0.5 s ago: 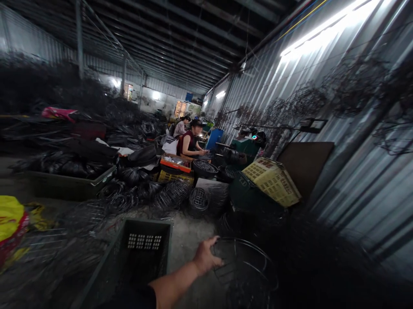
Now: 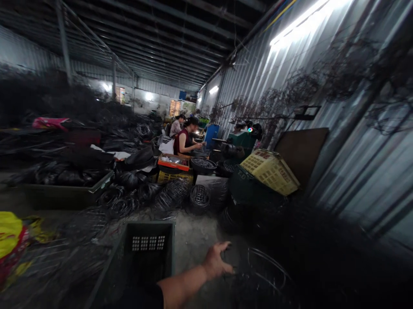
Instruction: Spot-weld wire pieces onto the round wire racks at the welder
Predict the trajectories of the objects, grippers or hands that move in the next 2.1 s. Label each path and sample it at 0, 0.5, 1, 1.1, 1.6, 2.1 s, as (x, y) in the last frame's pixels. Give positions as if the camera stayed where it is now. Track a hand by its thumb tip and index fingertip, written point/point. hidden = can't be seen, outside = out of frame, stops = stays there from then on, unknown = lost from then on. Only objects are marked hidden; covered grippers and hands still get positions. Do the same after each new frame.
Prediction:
round wire rack: (257, 270) outside outside outside outside outside
left hand: (236, 274)/(232, 241) (311, 296)/(318, 265) outside outside outside outside

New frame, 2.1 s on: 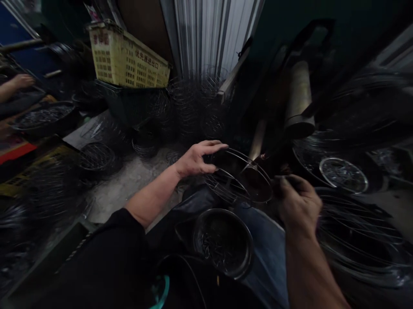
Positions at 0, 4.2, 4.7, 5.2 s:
round wire rack: (237, 176) (259, 147) stops
left hand: (217, 169)/(227, 147) (240, 147)/(225, 137) (243, 146)/(231, 137) (242, 143)/(229, 133)
right hand: (275, 178)/(279, 178) (257, 170)/(257, 171) (261, 169)/(262, 171) (260, 168)/(263, 170)

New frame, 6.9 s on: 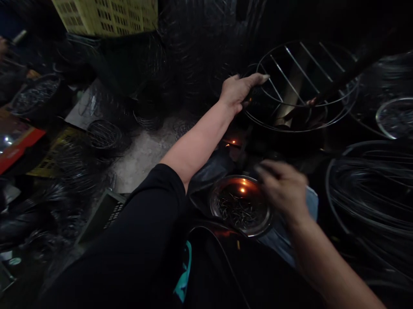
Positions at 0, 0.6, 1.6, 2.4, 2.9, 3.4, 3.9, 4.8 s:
round wire rack: (296, 88) (291, 92) (296, 96) (301, 97) (300, 101) (298, 103) (301, 98) (300, 95)
short wire piece: hidden hidden (297, 202) (302, 204) (303, 210) (306, 203) (303, 196) (303, 135)
right hand: (262, 168)/(259, 164) (233, 199)/(230, 198) (287, 203)/(288, 198) (303, 202)/(307, 198) (308, 210)/(313, 204) (306, 199)/(312, 203) (298, 193)/(304, 196) (306, 140)/(304, 139)

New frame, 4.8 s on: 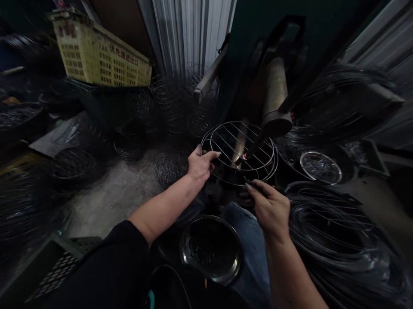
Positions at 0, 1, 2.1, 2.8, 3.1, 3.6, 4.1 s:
round wire rack: (239, 153) (236, 145) (239, 146) (239, 147) (240, 148) (242, 148) (237, 145)
short wire piece: (247, 181) (241, 167) (241, 167) (243, 164) (243, 167) hidden hidden
left hand: (221, 152)/(208, 150) (220, 144)/(208, 139) (223, 145)/(211, 138) (222, 144)/(210, 136) (222, 145)/(212, 138) (218, 140)/(211, 134) (223, 144)/(208, 138)
right hand: (247, 185)/(249, 183) (240, 167)/(245, 169) (242, 170)/(245, 172) (243, 167)/(246, 169) (243, 165)/(245, 167) (246, 218)/(247, 214) unknown

